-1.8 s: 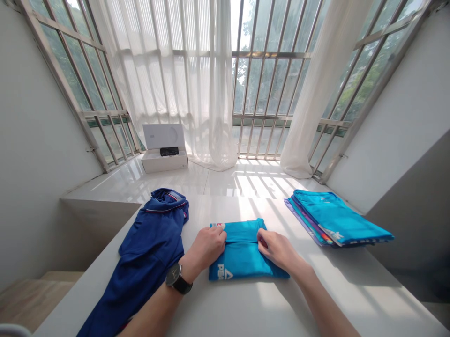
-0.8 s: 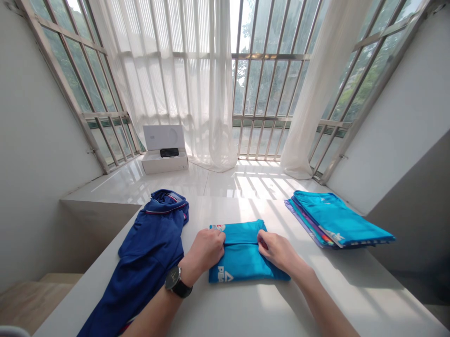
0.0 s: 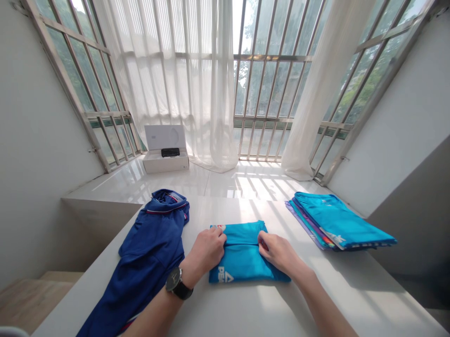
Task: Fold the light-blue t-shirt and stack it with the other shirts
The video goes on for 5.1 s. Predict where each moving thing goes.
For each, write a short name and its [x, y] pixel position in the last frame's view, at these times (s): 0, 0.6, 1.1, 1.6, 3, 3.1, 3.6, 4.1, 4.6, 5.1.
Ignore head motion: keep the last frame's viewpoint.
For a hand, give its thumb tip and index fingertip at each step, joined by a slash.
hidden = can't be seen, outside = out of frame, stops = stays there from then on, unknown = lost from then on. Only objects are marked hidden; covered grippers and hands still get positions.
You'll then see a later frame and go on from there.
light-blue t-shirt: [244, 252] [243, 252] [244, 252] [244, 252] [241, 254] [241, 254] [243, 254] [235, 296] [235, 326] outside
left hand: [221, 243]/[224, 245] [221, 241]/[223, 247] [224, 245]/[226, 249] [232, 248]/[231, 248] [229, 243]/[227, 246] [229, 242]/[226, 245] [229, 245]/[234, 247] outside/[263, 291] outside/[265, 335] outside
right hand: [263, 244]/[261, 247] [263, 244]/[261, 246] [263, 244]/[262, 247] [264, 248]/[262, 248] [260, 250]/[259, 249] [259, 249]/[259, 250] [260, 250]/[259, 251] [262, 294]/[262, 298] outside outside

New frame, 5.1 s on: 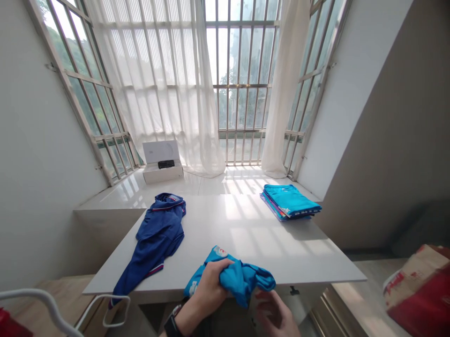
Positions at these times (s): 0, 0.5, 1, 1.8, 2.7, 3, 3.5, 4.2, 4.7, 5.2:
light-blue t-shirt: [232, 278] [264, 233] [292, 192] [291, 196] stops
navy polo shirt: [155, 241] [155, 241] [155, 241] [155, 241] [155, 241] [155, 241] [172, 238] [223, 242] [225, 239] [224, 234]
left hand: [236, 281]/[238, 278] [262, 203]/[266, 205] [281, 178]/[285, 183] [280, 181]/[276, 177] [276, 203]/[274, 204] [221, 217]/[222, 214] [200, 231]/[196, 220] [221, 218]/[221, 221] [222, 218]/[225, 213] [223, 214]/[226, 206]
right hand: [258, 306]/[258, 293] [288, 246]/[274, 247] [309, 192]/[309, 199] [314, 200]/[315, 204] [320, 203]/[310, 207] [329, 222]/[321, 222] [216, 218]/[217, 220] [225, 212]/[224, 214] [225, 210]/[225, 210] [227, 204]/[223, 204]

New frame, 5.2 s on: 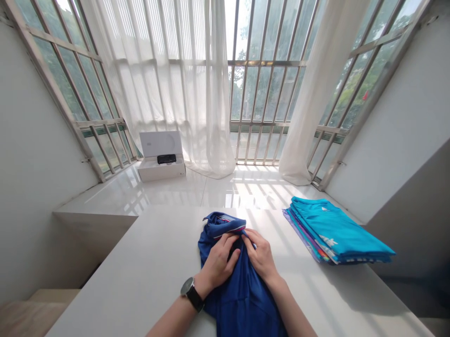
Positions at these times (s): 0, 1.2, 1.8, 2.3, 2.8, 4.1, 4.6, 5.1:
navy polo shirt: [239, 286] [235, 296] [240, 302] [236, 292] [243, 291] outside outside [248, 334]
left hand: [238, 251]/[242, 237] [211, 225]/[213, 221] [217, 235]/[234, 245] [209, 233]/[212, 218] [223, 280]/[221, 282] outside/[225, 291] [135, 306]/[153, 288] [163, 214]/[171, 209]
right hand: [244, 235]/[237, 232] [238, 241]/[235, 238] [245, 243]/[244, 225] [266, 226]/[252, 227] [261, 237]/[251, 229] outside unknown

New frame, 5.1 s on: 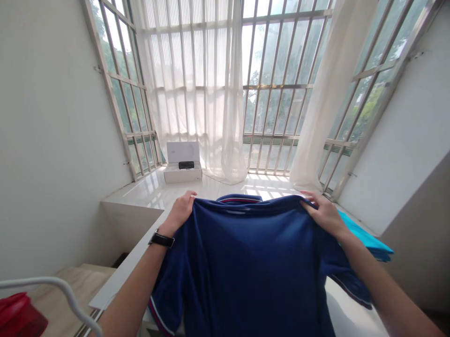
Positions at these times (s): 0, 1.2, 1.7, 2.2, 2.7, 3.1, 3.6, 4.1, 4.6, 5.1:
navy polo shirt: [255, 276] [232, 270] [229, 273] [225, 268] [230, 263] [224, 264] stops
left hand: [194, 199]/[198, 197] [205, 240]/[190, 229] [194, 222]/[192, 214] [208, 219]/[201, 212] unknown
right hand: [304, 200]/[302, 192] [249, 236]/[256, 226] [247, 238]/[252, 227] [244, 239]/[248, 228] [264, 229]/[265, 224] [270, 234]/[273, 227] [259, 238]/[263, 229] [264, 236]/[267, 226] stops

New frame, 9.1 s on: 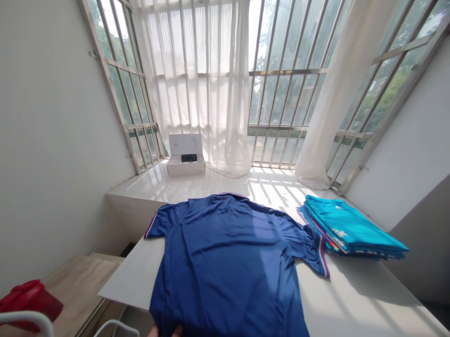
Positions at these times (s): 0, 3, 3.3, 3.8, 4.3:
navy polo shirt: hidden [228, 270] [228, 273] [230, 268] [233, 251]

